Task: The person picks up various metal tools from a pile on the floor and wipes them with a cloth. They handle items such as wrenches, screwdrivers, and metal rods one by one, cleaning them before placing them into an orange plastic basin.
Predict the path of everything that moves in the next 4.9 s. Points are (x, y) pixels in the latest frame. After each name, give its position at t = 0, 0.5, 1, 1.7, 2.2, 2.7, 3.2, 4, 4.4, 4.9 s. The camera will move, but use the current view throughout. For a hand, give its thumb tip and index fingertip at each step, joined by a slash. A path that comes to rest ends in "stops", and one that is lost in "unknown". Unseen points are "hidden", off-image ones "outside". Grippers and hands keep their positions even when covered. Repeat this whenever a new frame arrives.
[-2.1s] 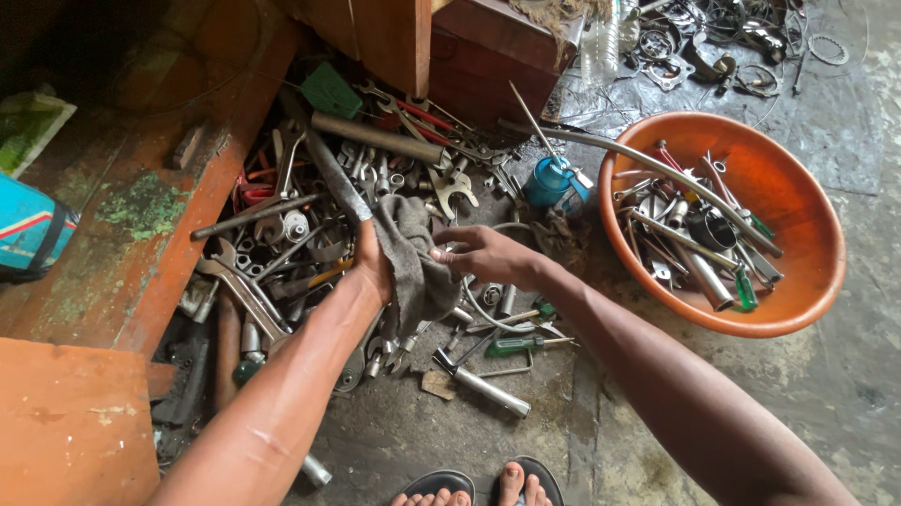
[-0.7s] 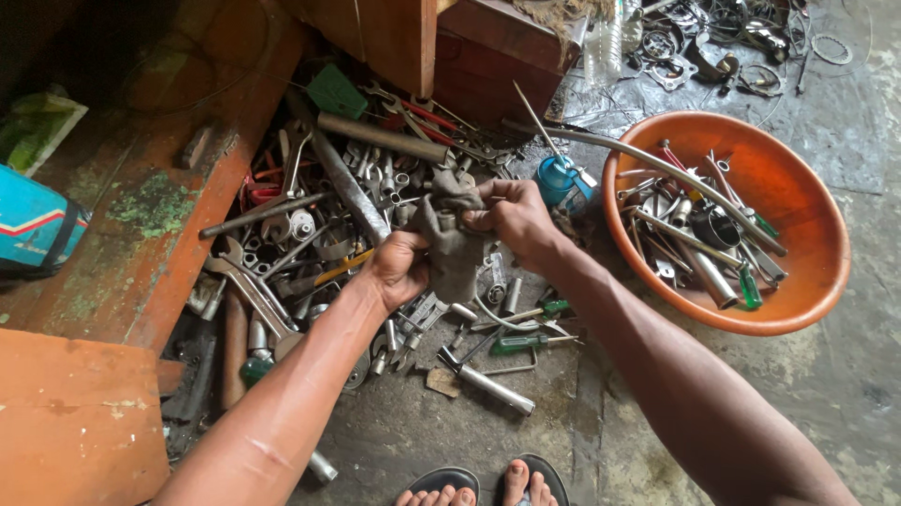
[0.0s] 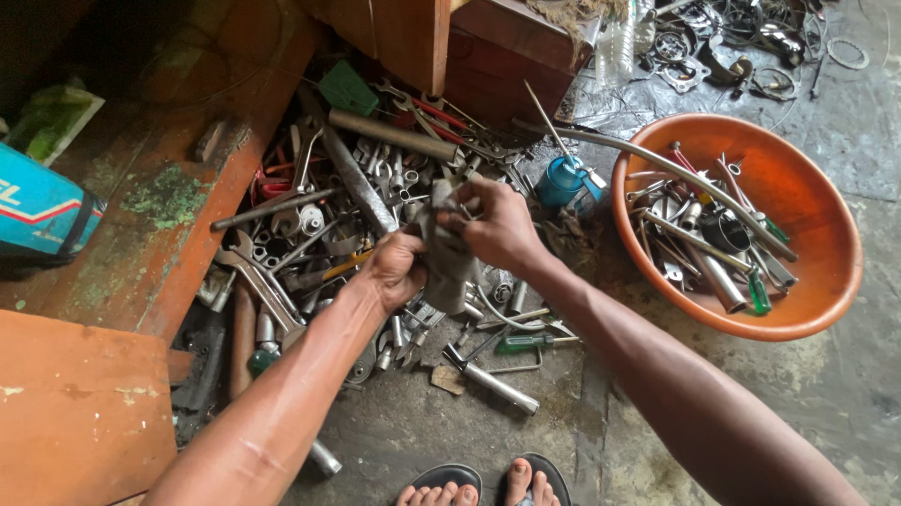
grey cloth rag: (448, 250) (445, 260) (414, 227) (372, 224) (396, 226) (417, 221) (416, 209) (372, 189) (364, 183) (363, 197)
short steel socket: (450, 224) (449, 228) (479, 205) (460, 203) (451, 223) (449, 232) (474, 223) hidden hidden hidden
left hand: (437, 246)/(447, 222) (425, 242)/(436, 223) (377, 206)/(396, 188) (332, 183)/(367, 178) (368, 189)/(381, 197) (408, 214)/(424, 165) (398, 186)/(423, 189) (292, 147)/(374, 143) (307, 157)/(351, 148) (299, 165)/(332, 164)
right hand: (449, 220)/(452, 211) (475, 205)/(471, 190) (486, 211)/(479, 194) (465, 217)/(460, 192) (454, 236)/(447, 214) (455, 224)/(467, 246) (476, 202)/(480, 229) (631, 164)/(606, 185) (526, 235)/(527, 226) (517, 207)/(533, 203)

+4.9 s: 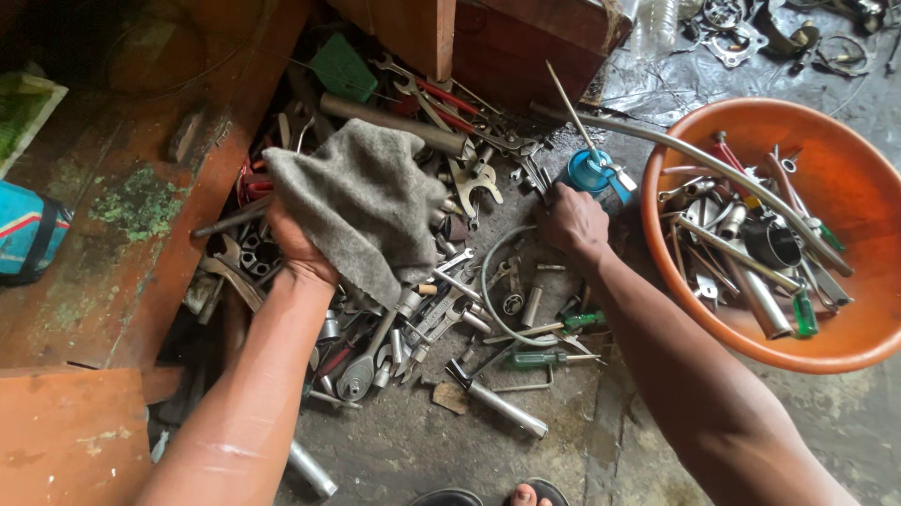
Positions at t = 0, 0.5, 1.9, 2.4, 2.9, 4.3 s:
grey cloth rag: (360, 201) (357, 216) (380, 224) (403, 256) (431, 226) (433, 268)
small thin wrench: hidden hidden hidden (484, 209) (434, 255) hidden
left hand: (288, 164)/(326, 163) (308, 173)/(343, 168) (302, 181)/(346, 176) (366, 204)/(400, 216) (415, 203)/(439, 204) (415, 238)/(444, 236)
right hand: (534, 206)/(552, 201) (528, 198)/(545, 188) (550, 279)/(567, 268) (525, 222)/(520, 226) (431, 263)/(433, 270) (464, 269)/(462, 258)

